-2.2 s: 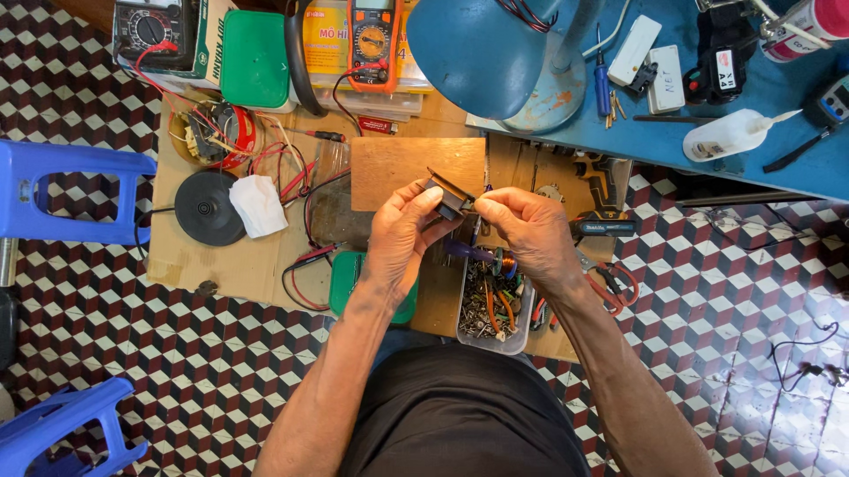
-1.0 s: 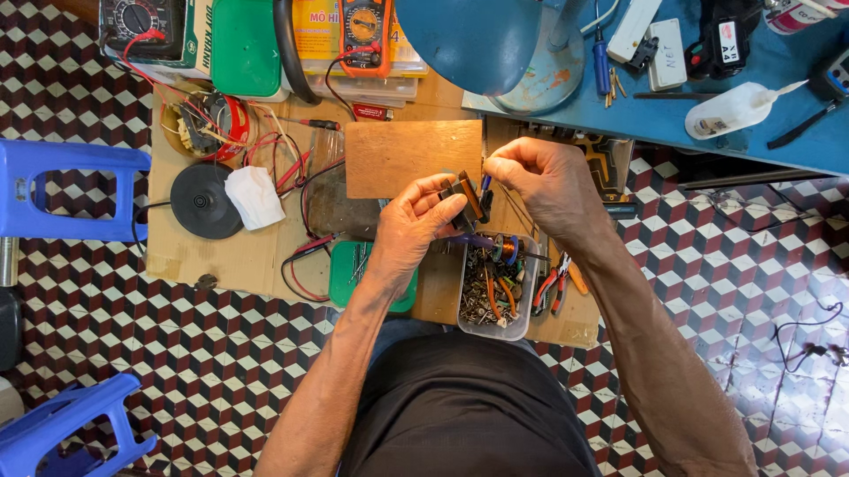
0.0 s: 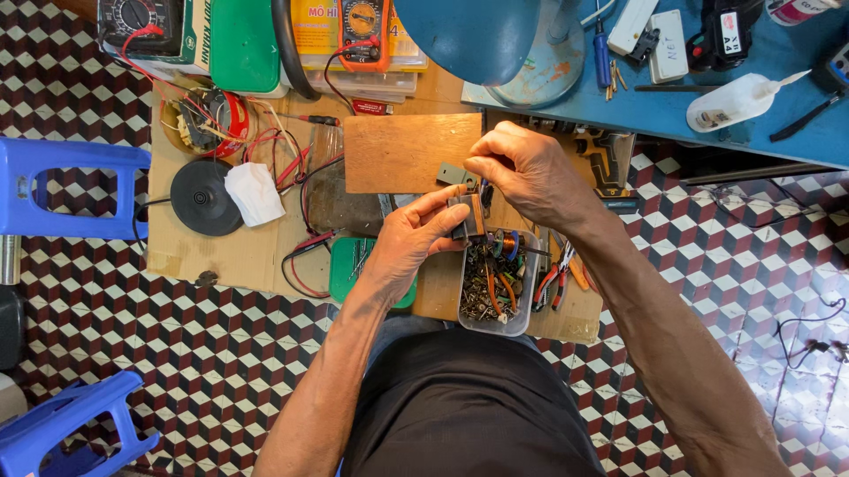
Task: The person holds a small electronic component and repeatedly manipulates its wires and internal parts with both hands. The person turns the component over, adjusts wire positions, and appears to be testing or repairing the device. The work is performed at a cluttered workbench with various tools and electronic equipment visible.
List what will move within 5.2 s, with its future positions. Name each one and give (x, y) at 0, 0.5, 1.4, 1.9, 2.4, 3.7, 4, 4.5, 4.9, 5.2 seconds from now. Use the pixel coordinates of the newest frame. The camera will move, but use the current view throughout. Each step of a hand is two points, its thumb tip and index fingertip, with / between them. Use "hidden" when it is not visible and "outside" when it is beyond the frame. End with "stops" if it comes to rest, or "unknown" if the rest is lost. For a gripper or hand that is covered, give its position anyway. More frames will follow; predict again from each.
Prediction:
small transformer coil component: (466, 215) (468, 217) (470, 225) (470, 226) (468, 226) (456, 195) (452, 196) (455, 199) (453, 217) (463, 230)
left hand: (457, 211)/(465, 189) (461, 213)/(469, 185) (469, 239)/(470, 188) (470, 243)/(474, 190) (466, 243)/(469, 193) (437, 191)/(445, 178) (444, 197)/(436, 177) (455, 208)/(446, 175) (454, 227)/(451, 189) (462, 237)/(464, 197)
right hand: (471, 164)/(474, 162) (471, 167)/(472, 166) (481, 171)/(482, 176) (478, 177)/(479, 183) (484, 186)/(481, 198) (489, 207)/(484, 213) (486, 213)/(480, 218) (483, 196)/(486, 199) (479, 205)/(490, 202) (473, 193)/(482, 189)

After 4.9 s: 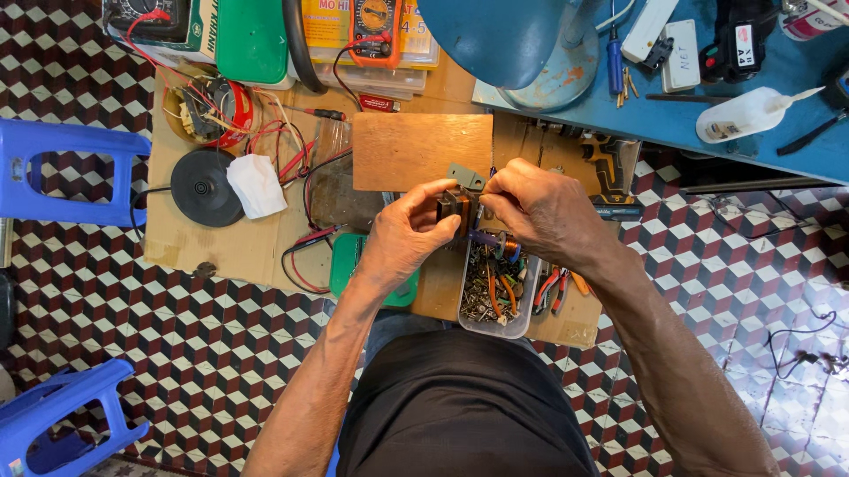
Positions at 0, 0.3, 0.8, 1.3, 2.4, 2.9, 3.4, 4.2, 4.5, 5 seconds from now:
small transformer coil component: (456, 213) (465, 227) (466, 230) (473, 234) (469, 227) (455, 197) (449, 195) (462, 195) (462, 197) (464, 209)
left hand: (457, 224)/(455, 185) (464, 234)/(467, 193) (464, 236)/(467, 195) (467, 247)/(475, 198) (465, 243)/(470, 194) (439, 192)/(446, 175) (432, 191)/(444, 178) (461, 204)/(449, 175) (463, 210)/(454, 177) (466, 218)/(464, 176)
right hand: (483, 203)/(494, 199) (478, 190)/(487, 186) (480, 185)/(488, 183) (485, 191)/(486, 196) (486, 206)/(483, 216) (495, 222)/(491, 225) (491, 222)/(487, 226) (503, 212)/(498, 222) (509, 193)/(506, 205) (477, 169)/(481, 173)

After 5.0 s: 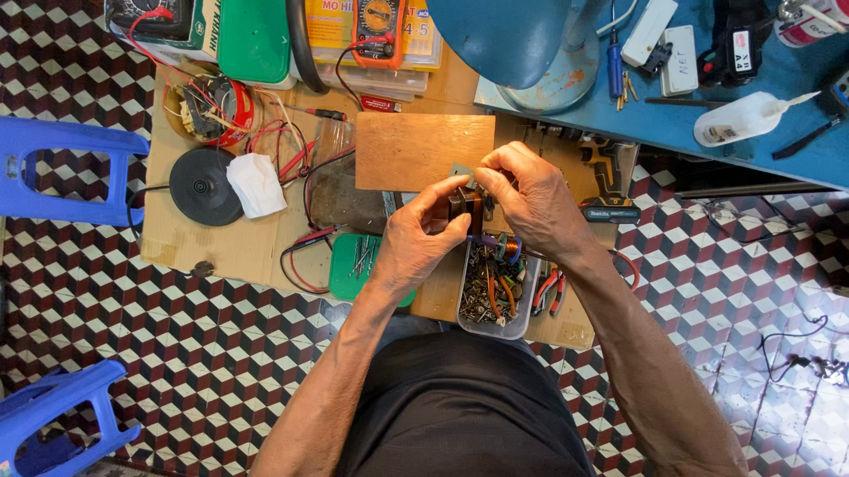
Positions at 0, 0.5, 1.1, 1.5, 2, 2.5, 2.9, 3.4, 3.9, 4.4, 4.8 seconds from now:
small transformer coil component: (466, 212) (463, 182) (459, 144) (468, 146) (466, 138) (470, 142) (471, 147) (468, 143) (466, 143) (465, 154) (468, 162)
left hand: (467, 221)/(465, 179) (456, 181)/(461, 142) (453, 153)/(462, 113) (455, 163)/(464, 115) (454, 146)/(468, 73) (461, 149)/(477, 105) (461, 153)/(479, 107) (464, 151)/(477, 100) (466, 131)/(479, 114) (470, 143)/(474, 126) (473, 151)/(469, 139)
right hand: (480, 173)/(483, 177) (474, 144)/(473, 156) (481, 105)/(479, 119) (492, 115)/(491, 121) (491, 108)/(490, 113) (496, 105)/(493, 118) (493, 109)/(492, 117) (490, 102)/(488, 116) (489, 111)/(487, 119) (484, 108)/(481, 115) (478, 112)/(477, 123)

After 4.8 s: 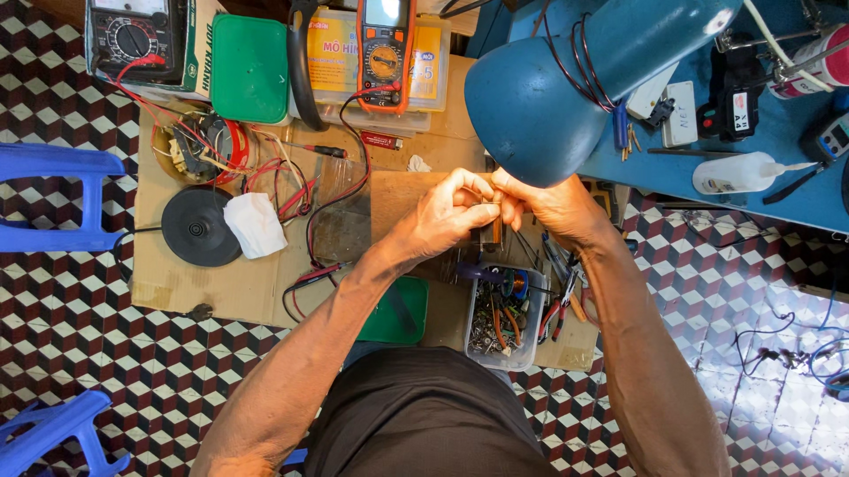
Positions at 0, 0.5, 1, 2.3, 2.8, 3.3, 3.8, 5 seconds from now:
left hand: (493, 208)/(487, 193) (495, 213)/(489, 186) (495, 207)/(492, 188) (490, 204)/(486, 199) (496, 211)/(489, 196) (501, 217)/(495, 200) (498, 215)/(490, 195) (480, 187)/(475, 187)
right hand: (500, 175)/(498, 183) (502, 172)/(502, 172) (506, 171)/(503, 171) (502, 173)/(501, 182) (501, 172)/(500, 176) (501, 175)/(498, 182) (500, 173)/(500, 182) (558, 195)/(552, 187)

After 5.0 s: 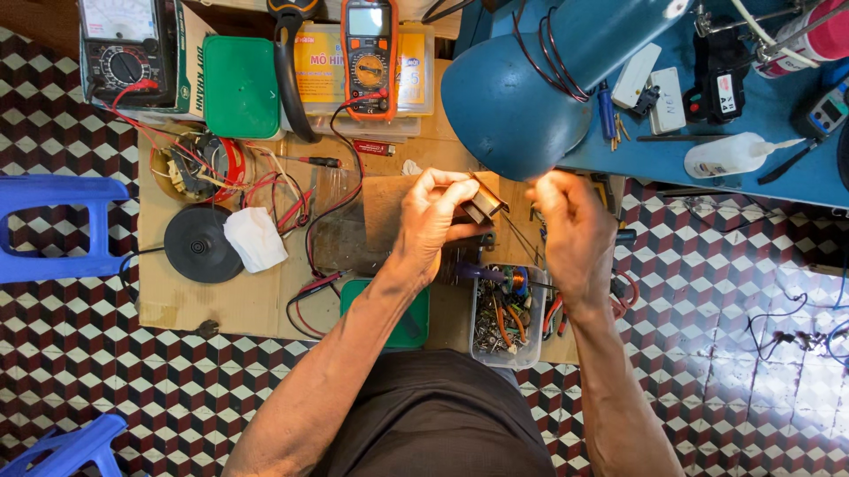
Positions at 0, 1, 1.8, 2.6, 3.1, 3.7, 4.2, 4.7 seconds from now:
left hand: (469, 184)/(465, 184) (476, 187)/(469, 184) (472, 183)/(464, 180) (453, 180)/(444, 175) stops
right hand: (547, 185)/(540, 178) (507, 222)/(510, 203) (551, 215)/(539, 208) (490, 200)/(482, 166) (484, 199)/(481, 174) (497, 203)/(489, 170) stops

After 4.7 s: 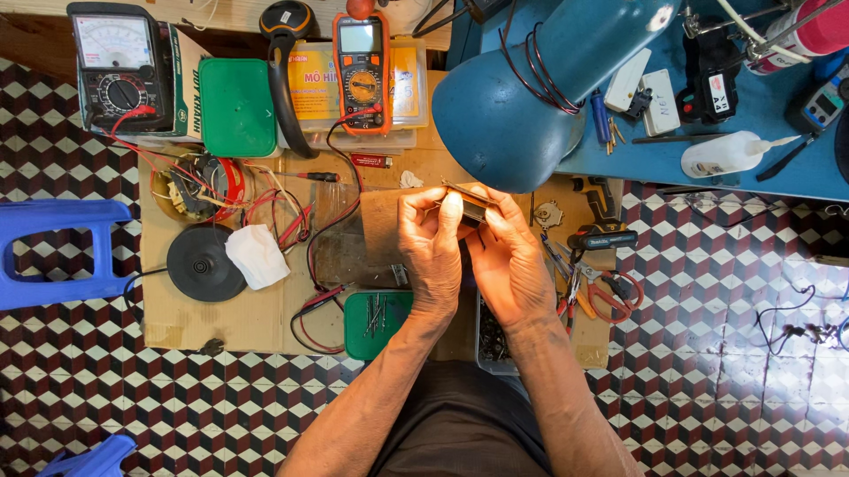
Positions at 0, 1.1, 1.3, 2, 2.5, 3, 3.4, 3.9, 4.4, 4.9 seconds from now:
left hand: (453, 201)/(441, 195) (455, 200)/(445, 195) (455, 199)/(445, 193) (454, 198)/(442, 192) (453, 196)/(443, 189) (452, 196)/(442, 189) (460, 184)/(452, 179) stops
right hand: (493, 215)/(485, 186) (498, 214)/(487, 187) (495, 216)/(487, 186) (494, 212)/(487, 185) (496, 211)/(489, 184) (492, 211)/(486, 179) (502, 217)/(502, 189) stops

